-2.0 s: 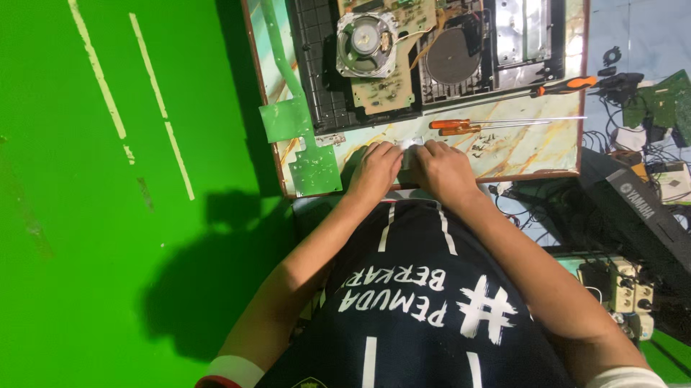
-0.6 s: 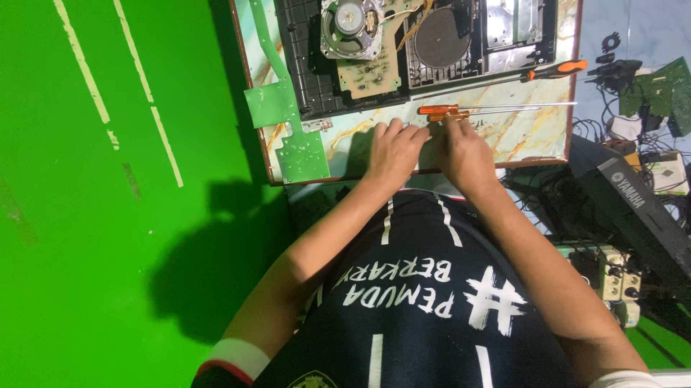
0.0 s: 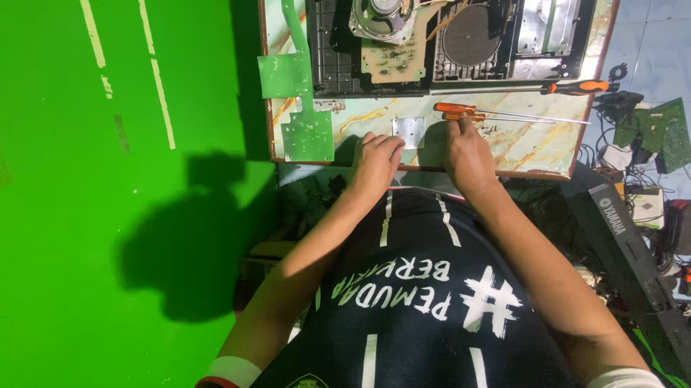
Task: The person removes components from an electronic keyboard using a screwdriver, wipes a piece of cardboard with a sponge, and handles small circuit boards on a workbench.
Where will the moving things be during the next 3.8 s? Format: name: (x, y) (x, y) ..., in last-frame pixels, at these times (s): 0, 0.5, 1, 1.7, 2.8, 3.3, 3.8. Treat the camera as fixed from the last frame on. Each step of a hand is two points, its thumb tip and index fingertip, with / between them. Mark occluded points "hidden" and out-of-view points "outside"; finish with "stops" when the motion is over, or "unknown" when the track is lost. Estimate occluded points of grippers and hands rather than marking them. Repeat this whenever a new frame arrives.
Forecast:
left hand: (401, 149)/(403, 144) (405, 145)/(406, 139) (400, 146)/(404, 136) (407, 150)/(405, 137) (415, 150)/(412, 144) (395, 148)/(392, 139) (403, 155)/(400, 146)
right hand: (456, 145)/(452, 123) (436, 148)/(432, 138) (415, 150)/(420, 138) (436, 156)/(442, 139) (441, 161)/(443, 144) (425, 145)/(419, 131) (418, 158)/(422, 137)

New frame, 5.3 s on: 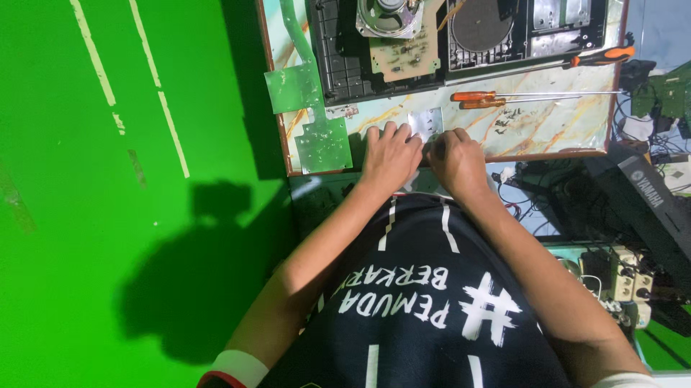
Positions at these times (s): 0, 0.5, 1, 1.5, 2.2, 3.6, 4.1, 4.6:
left hand: (420, 153)/(415, 147) (416, 150)/(417, 139) (408, 150)/(415, 134) (389, 146)/(399, 131) (410, 140)/(413, 134) (524, 123)/(527, 137) (655, 115)/(640, 114) outside/(667, 84)
right hand: (429, 152)/(438, 146) (436, 155)/(442, 142) (436, 146)/(431, 132) (422, 137)/(415, 118) (475, 143)/(473, 139) outside outside (639, 65)/(642, 37)

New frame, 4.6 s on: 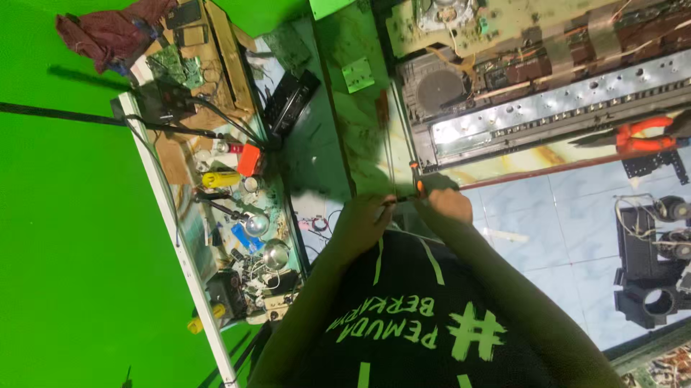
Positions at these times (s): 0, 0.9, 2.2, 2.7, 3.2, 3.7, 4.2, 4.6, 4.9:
long screwdriver with orange and black handle: (413, 160) (497, 245) (580, 122) (592, 92) (587, 91) (592, 95) (582, 103) (569, 115) (557, 124)
left hand: (392, 208)/(393, 198) (455, 204)/(452, 171) (499, 135)/(485, 121) (499, 130)/(485, 119) (508, 124)/(493, 117) (506, 123)/(491, 117) (509, 131)/(485, 123) (469, 150)/(456, 132) (477, 147)/(460, 124)
right hand: (413, 203)/(432, 201) (538, 314)/(545, 292) (608, 142)/(596, 137) (620, 119)/(583, 95) (615, 107)/(574, 90) (604, 103)/(579, 96) (601, 112)/(571, 105) (578, 143)/(558, 115) (572, 139)/(544, 121)

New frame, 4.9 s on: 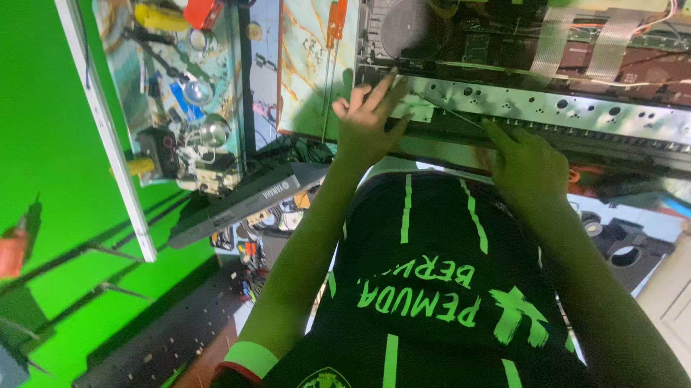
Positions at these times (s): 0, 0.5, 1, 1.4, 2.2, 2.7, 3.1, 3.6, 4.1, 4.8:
long screwdriver with orange and black handle: (491, 131) (491, 124) (487, 117) (479, 112) (487, 90) (483, 77) (470, 85) (490, 102) (635, 151) outside
left hand: (412, 116)/(404, 82) (407, 123)/(401, 73) (406, 122)/(405, 68) (413, 110)/(411, 78) (446, 119)/(448, 81) (445, 114)/(441, 86) (427, 94)/(425, 88) (426, 106)/(418, 101) (538, 134)/(560, 109) (599, 143)/(620, 97)
right hand: (496, 153)/(484, 120) (479, 148)/(490, 123) (470, 126)/(493, 88) (472, 119)/(484, 82) (493, 109)/(493, 88) (476, 108)/(489, 81) (458, 106)/(480, 98) (472, 124)/(473, 105) (634, 156)/(657, 138) (661, 148)/(689, 111)

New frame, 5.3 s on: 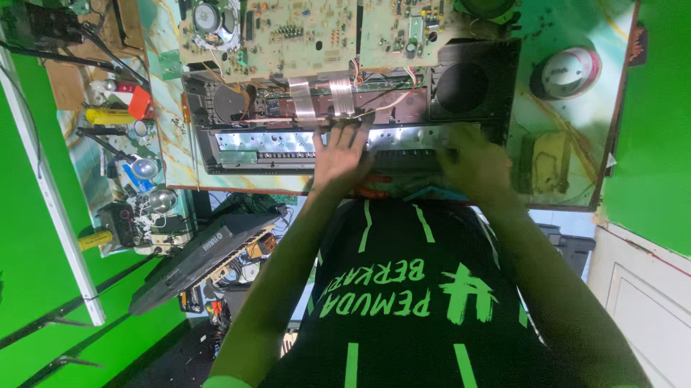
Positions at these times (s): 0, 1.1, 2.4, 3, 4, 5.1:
long screwdriver with orange and black handle: (453, 142) (466, 148) (474, 197) (443, 201) (516, 182) (521, 188)
left hand: (375, 149)/(366, 115) (381, 143)/(394, 126) (392, 152)/(393, 124) (375, 192)/(380, 161) (469, 187)/(468, 149) (459, 188)/(448, 145)
right hand: (438, 154)/(443, 130) (456, 152)/(469, 125) (478, 216)/(471, 185) (440, 227)/(440, 191) (521, 220)/(518, 181) (539, 219)/(522, 192)

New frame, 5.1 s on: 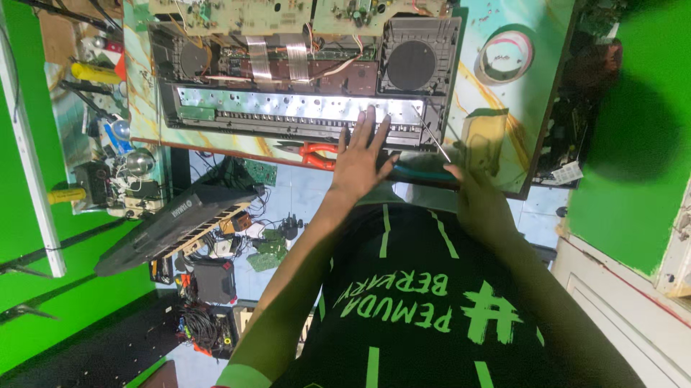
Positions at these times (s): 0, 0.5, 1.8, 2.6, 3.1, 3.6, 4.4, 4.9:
long screwdriver with orange and black handle: (449, 162) (451, 171) (427, 172) (465, 178) (400, 163) (339, 161) (312, 143) (181, 71)
left hand: (397, 159)/(388, 114) (423, 168)/(415, 132) (330, 169)/(334, 178) (361, 191)/(367, 186) (311, 165)/(313, 179) (266, 143)/(275, 150) (222, 79)/(212, 54) (161, 72)/(189, 80)
right hand: (463, 194)/(450, 166) (461, 193)/(449, 177) (460, 176)/(455, 174) (407, 180)/(396, 182) (337, 171)/(337, 164) (285, 151)/(292, 148) (269, 130)/(272, 124) (205, 121)/(215, 101)

